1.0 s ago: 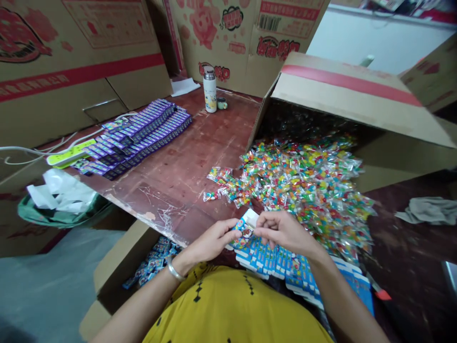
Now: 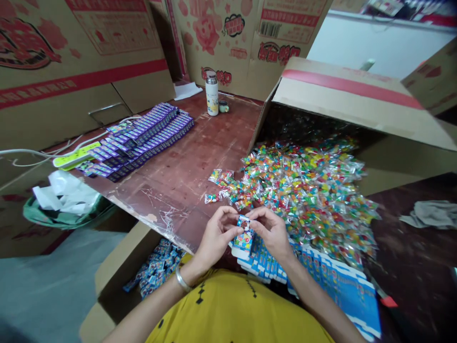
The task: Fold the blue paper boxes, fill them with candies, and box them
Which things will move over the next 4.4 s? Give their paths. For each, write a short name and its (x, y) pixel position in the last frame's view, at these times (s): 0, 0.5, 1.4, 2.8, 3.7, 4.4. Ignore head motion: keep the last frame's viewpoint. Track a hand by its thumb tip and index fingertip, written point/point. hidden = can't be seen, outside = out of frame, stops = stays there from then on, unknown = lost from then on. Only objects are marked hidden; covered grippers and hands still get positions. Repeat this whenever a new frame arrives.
small blue paper box: (243, 236) (242, 236) (230, 219) (242, 231) (172, 254) hidden
small blue paper box: hidden hidden (241, 232) (241, 232) (241, 232) (252, 222)
left hand: (245, 229)/(237, 215) (243, 235)/(242, 215) (224, 223)/(223, 216) (243, 231)/(234, 217) (177, 254)/(188, 245) (254, 241)/(248, 212)
right hand: (249, 221)/(251, 220) (247, 219)/(249, 227) (262, 203)/(261, 205) (243, 217)/(247, 218) (263, 213)/(262, 217) (259, 210)/(259, 217)

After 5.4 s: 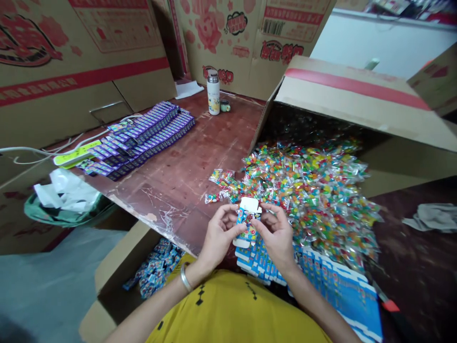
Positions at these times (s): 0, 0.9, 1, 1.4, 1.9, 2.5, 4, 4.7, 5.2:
small blue paper box: (246, 224) (245, 234) (244, 236) (240, 238) (224, 222) (240, 225) (243, 234) hidden hidden
small blue paper box: hidden hidden hidden hidden (244, 243) (244, 243) (244, 243) (244, 243) (254, 225)
clear packet of colorful candies: hidden hidden hidden hidden (265, 197) (247, 212) hidden hidden hidden
left hand: (247, 226)/(241, 208) (243, 233)/(241, 218) (243, 234)/(242, 215) (239, 232)/(237, 221) (220, 224)/(220, 215) (238, 233)/(237, 225) (243, 236)/(245, 216) (237, 250)/(235, 235) (257, 235)/(257, 214)
right hand: (254, 221)/(260, 209) (249, 219)/(252, 219) (249, 217)/(253, 221) (255, 217)/(248, 218) (259, 194)/(256, 196) (250, 211)/(246, 213) (248, 218)/(248, 225) (251, 220)/(258, 220) (262, 216)/(256, 211)

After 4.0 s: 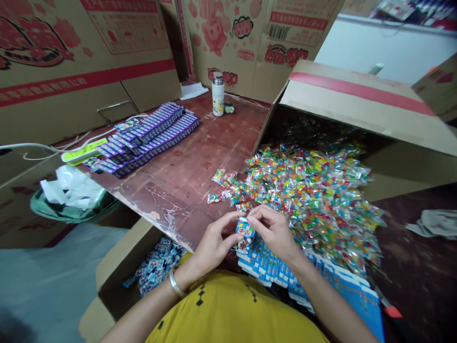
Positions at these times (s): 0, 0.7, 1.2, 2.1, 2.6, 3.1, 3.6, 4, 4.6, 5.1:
small blue paper box: (247, 242) (247, 242) (257, 224) (252, 228) (250, 238) (247, 236) (236, 228) (233, 233) (219, 221) (241, 220)
left hand: (245, 235)/(247, 216) (238, 250)/(236, 235) (259, 235)/(258, 214) (251, 229)/(249, 208) (251, 233)/(243, 219) (247, 235)/(247, 215) (232, 224)/(223, 218) (231, 246)/(235, 229) (220, 224)/(221, 220) (242, 228)/(242, 223)
right hand: (250, 218)/(250, 225) (252, 220)/(259, 221) (264, 217)/(258, 211) (258, 223)/(260, 212) (258, 221)/(263, 217) (253, 219)/(256, 221) (253, 233)/(250, 212) (251, 221)/(248, 217) (250, 209)/(249, 201) (248, 209)/(250, 212)

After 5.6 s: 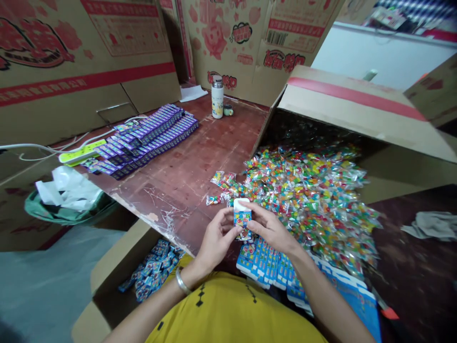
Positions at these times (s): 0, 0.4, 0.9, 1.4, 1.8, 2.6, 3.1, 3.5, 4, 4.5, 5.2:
small blue paper box: (242, 221) (245, 222) (244, 232) (244, 235) (188, 247) hidden hidden hidden hidden hidden hidden
small blue paper box: (246, 255) (246, 255) (246, 255) (246, 255) (246, 255) (257, 226) (249, 223) (252, 228) (249, 237) (245, 237) (231, 215)
left hand: (243, 226)/(239, 209) (244, 227)/(244, 210) (244, 229)/(235, 209) (243, 234)/(243, 212) (190, 247)/(200, 246) (259, 238)/(258, 215) (249, 226)/(255, 223) (251, 229)/(251, 213) (249, 232)/(242, 215) (246, 233)/(248, 215) (228, 221)/(222, 209)
right hand: (247, 224)/(240, 207) (252, 220)/(251, 209) (249, 220)/(251, 218) (246, 218)/(248, 224) (259, 224)/(262, 226) (269, 218)/(262, 215) (260, 222)/(264, 215) (258, 222)/(258, 215) (253, 219)/(258, 221) (254, 220)/(254, 226) (257, 198)/(256, 196)

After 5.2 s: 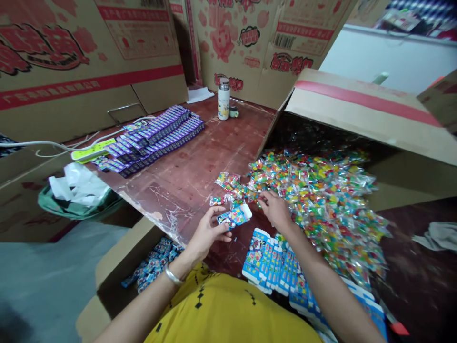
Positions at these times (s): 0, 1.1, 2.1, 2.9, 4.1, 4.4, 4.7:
small blue paper box: (234, 217) (247, 222) (249, 230) hidden hidden hidden hidden
small blue paper box: (255, 253) (255, 253) (255, 253) (255, 253) (247, 221) (251, 224) (250, 236)
left hand: (230, 223)/(225, 211) (245, 230)/(246, 210) (246, 233)/(246, 210) (176, 256)/(186, 237) (247, 223)/(249, 219) (250, 226)/(245, 204) (251, 233)/(253, 220)
right hand: (260, 200)/(259, 198) (255, 214)/(249, 213) (253, 216)/(255, 217) (260, 247)/(264, 232) (254, 225)/(259, 218) (258, 219)/(260, 208) (257, 221)/(259, 228)

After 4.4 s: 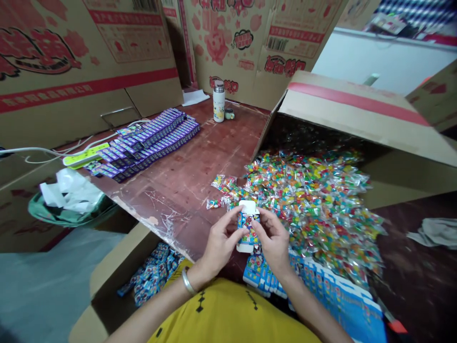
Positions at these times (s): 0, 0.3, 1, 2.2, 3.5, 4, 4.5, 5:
small blue paper box: (248, 228) (247, 240) (243, 240) (235, 220) (247, 236) (242, 240) hidden hidden
small blue paper box: hidden hidden hidden (255, 262) (255, 262) (255, 262) (255, 262) (256, 234)
left hand: (247, 229)/(242, 207) (248, 236)/(250, 222) (244, 237)/(244, 217) (228, 224)/(228, 218) (248, 235)/(240, 216) (245, 238)/(247, 219) unknown
right hand: (255, 222)/(257, 210) (254, 224)/(256, 231) (249, 220)/(253, 223) (265, 208)/(262, 213) (253, 221)/(255, 221) (250, 221)/(250, 229) (260, 248)/(265, 236) (265, 218)/(268, 225)

